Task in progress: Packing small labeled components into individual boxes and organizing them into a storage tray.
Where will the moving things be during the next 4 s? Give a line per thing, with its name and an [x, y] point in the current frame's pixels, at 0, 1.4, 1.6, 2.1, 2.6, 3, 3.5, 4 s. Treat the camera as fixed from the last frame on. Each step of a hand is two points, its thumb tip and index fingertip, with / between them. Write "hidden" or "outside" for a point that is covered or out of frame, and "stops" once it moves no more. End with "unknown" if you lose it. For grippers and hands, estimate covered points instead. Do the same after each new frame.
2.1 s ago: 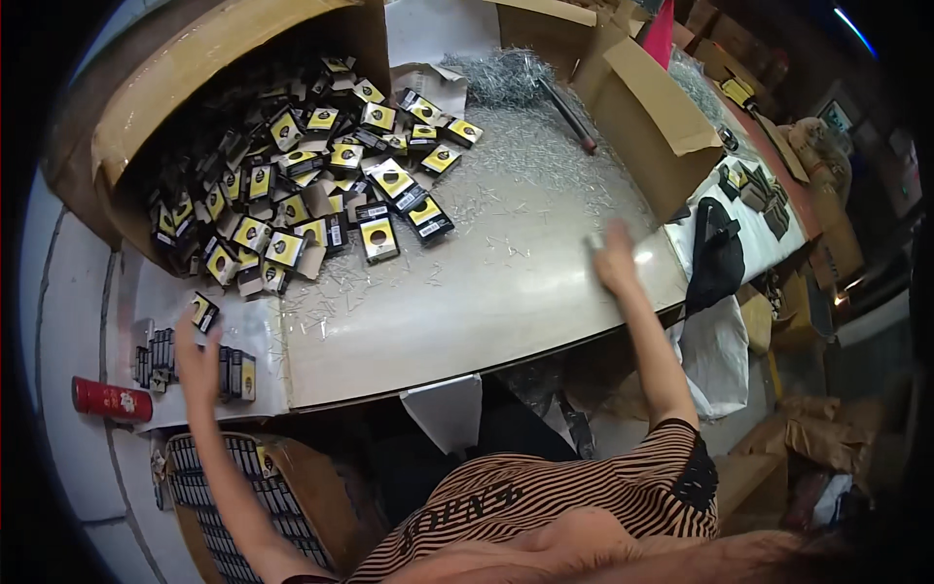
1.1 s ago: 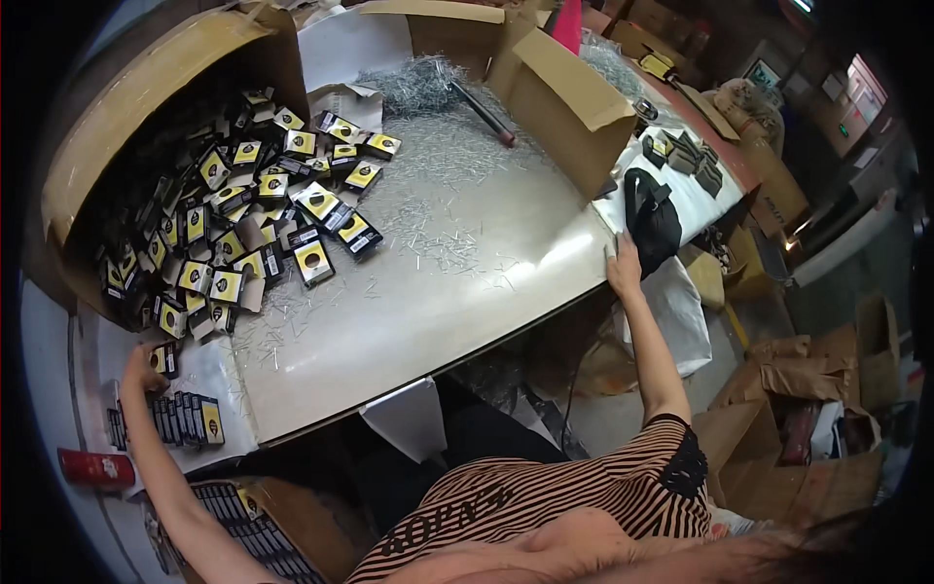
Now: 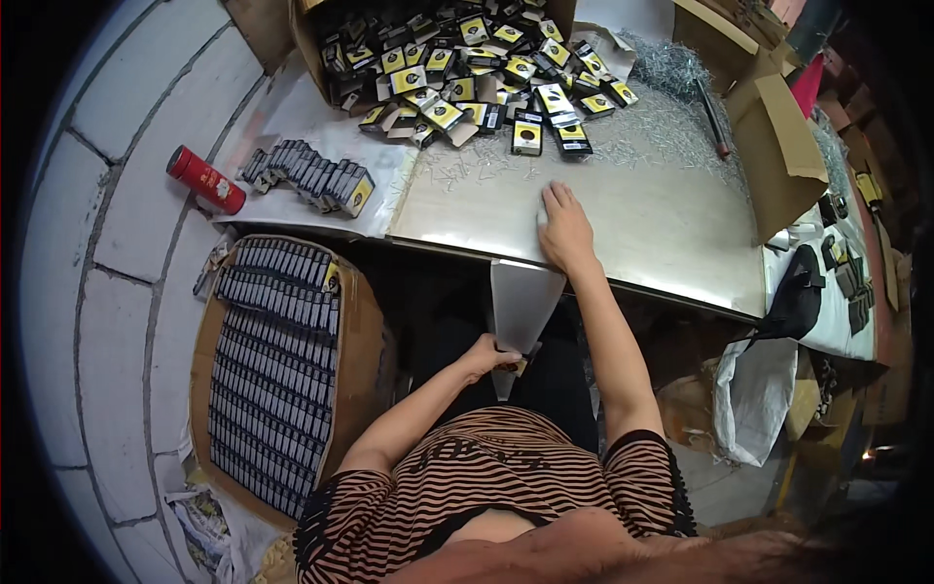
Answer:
small black and yellow box: [511, 362] [495, 361] [496, 350] [505, 341] [500, 349] stops
left hand: [518, 354]/[519, 348] [494, 354]/[499, 323] [496, 364]/[494, 308] [500, 347]/[483, 294] [510, 340]/[499, 313] [508, 340]/[492, 295] [515, 348]/[510, 298] [508, 340]/[504, 316]
right hand: [546, 218]/[548, 190] [517, 350]/[512, 339] [523, 330]/[517, 324] [531, 305]/[516, 279] [518, 309]/[507, 293] [517, 307]/[511, 299] [523, 328]/[516, 322] [511, 318]/[505, 292]

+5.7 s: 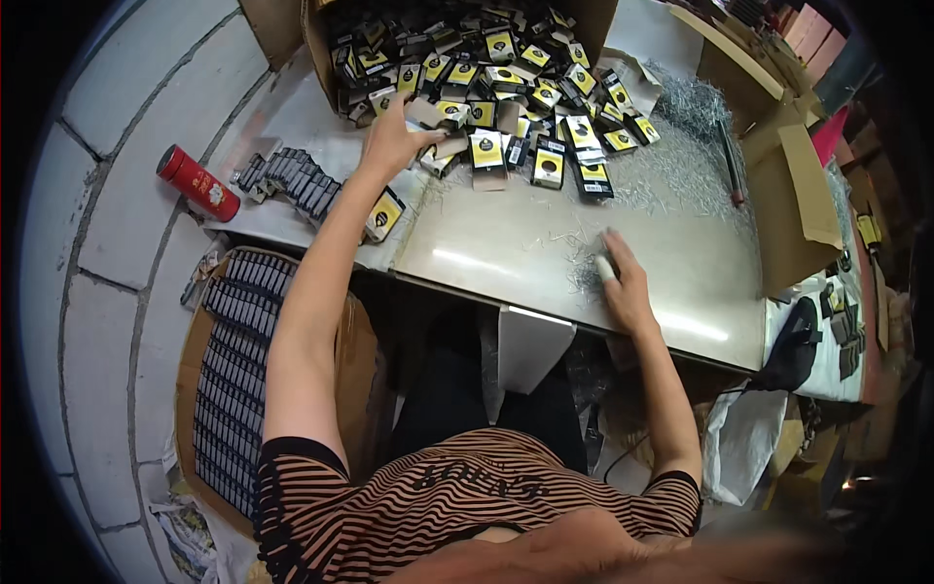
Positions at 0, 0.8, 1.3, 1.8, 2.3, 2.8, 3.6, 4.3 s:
small black and yellow box: [422, 117] [506, 406] [495, 422] [499, 412] [498, 403] [519, 388] [393, 226] [393, 226]
small black and yellow box: hidden [381, 148] [381, 148] [381, 148] [381, 148] [381, 148] [391, 148] [454, 342]
left hand: [427, 139]/[406, 110] [507, 405]/[514, 389] [497, 416]/[503, 401] [505, 426]/[495, 399] [508, 402]/[492, 360] [527, 366]/[519, 327] [403, 137]/[380, 133] [456, 345]/[460, 325]
right hand: [585, 260]/[590, 233] [539, 338]/[526, 300] [527, 403]/[518, 391] [521, 396]/[498, 368] [510, 380]/[506, 370] [531, 360]/[523, 346] [648, 195]/[659, 178] [601, 269]/[609, 236]

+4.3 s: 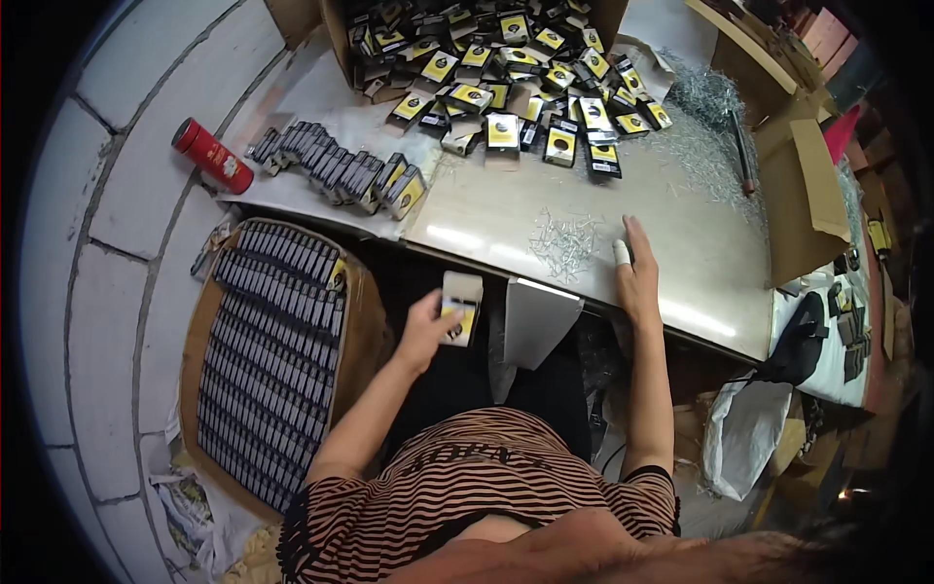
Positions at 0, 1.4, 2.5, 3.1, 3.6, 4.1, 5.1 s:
small black and yellow box: [460, 314] [497, 396] [500, 368] [513, 364] [539, 281] [424, 177] [424, 177]
small black and yellow box: [604, 158] [604, 158] [604, 158] [604, 158] [604, 158] [604, 158] [510, 376]
left hand: [462, 317]/[466, 297] [501, 390]/[510, 381] [513, 368]/[495, 314] [524, 353]/[523, 315] [546, 261]/[547, 241] [540, 158]/[579, 140] [511, 382]/[514, 370]
right hand: [608, 246]/[616, 213] [523, 389]/[519, 378] [528, 347]/[513, 339] [533, 344]/[527, 335] [558, 261]/[558, 251] [712, 189]/[729, 192] [547, 289]/[559, 260]

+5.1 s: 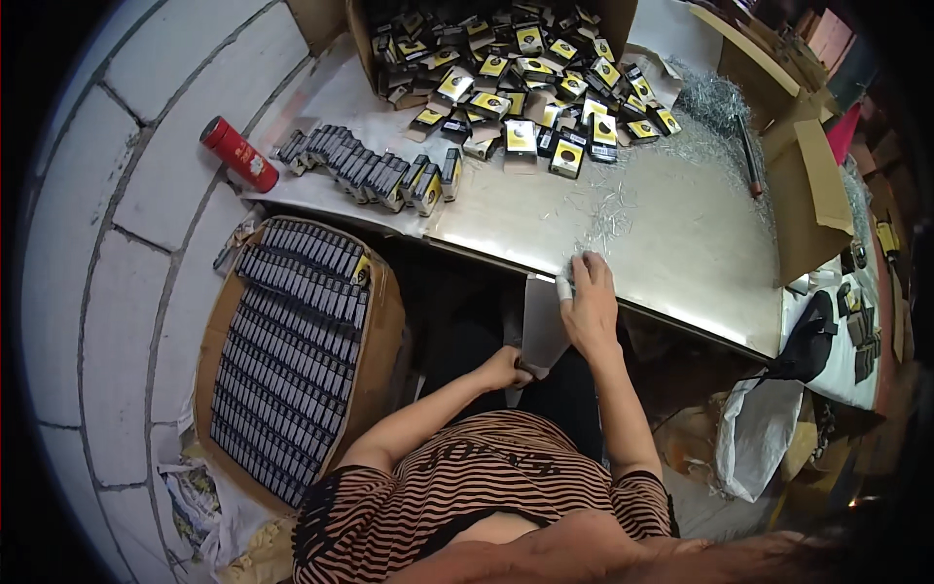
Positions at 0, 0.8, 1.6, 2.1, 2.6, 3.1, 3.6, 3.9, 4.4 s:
small black and yellow box: [528, 369] [531, 376] [526, 381] [518, 379] [554, 344] [531, 361] [527, 370] [529, 348] [565, 301]
left hand: [529, 375]/[533, 364] [532, 377]/[543, 359] [528, 387]/[539, 369] [515, 382]/[528, 361] [501, 361]/[501, 326] [527, 374]/[522, 325] [536, 366]/[531, 328] [515, 282]/[505, 248] [446, 181]/[443, 162]
right hand: [568, 281]/[580, 254] [585, 328]/[576, 287] [550, 363]/[544, 348] [538, 379]/[531, 371] [594, 324]/[589, 312] [584, 334]/[558, 305] [547, 327]/[540, 317] [570, 333]/[563, 327] [599, 276]/[597, 266]

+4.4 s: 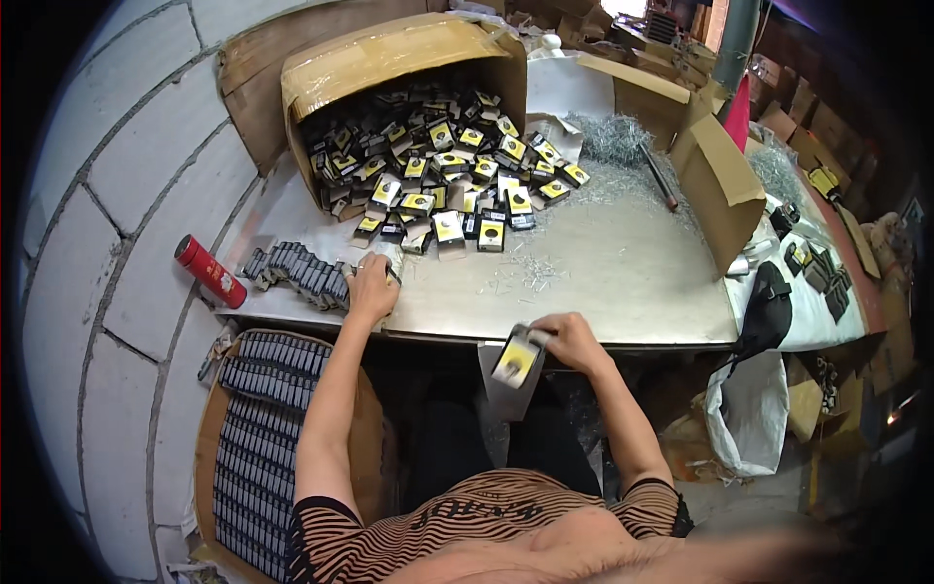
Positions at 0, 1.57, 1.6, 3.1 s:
small black and yellow box: [515, 361] [498, 419] [498, 419] hidden
left hand: [391, 283]/[386, 267] [501, 409]/[485, 384] [501, 408]/[485, 385] [448, 219]/[456, 209]
right hand: [538, 330]/[534, 323] [509, 393]/[499, 386] [509, 394]/[500, 387] [519, 261]/[532, 236]

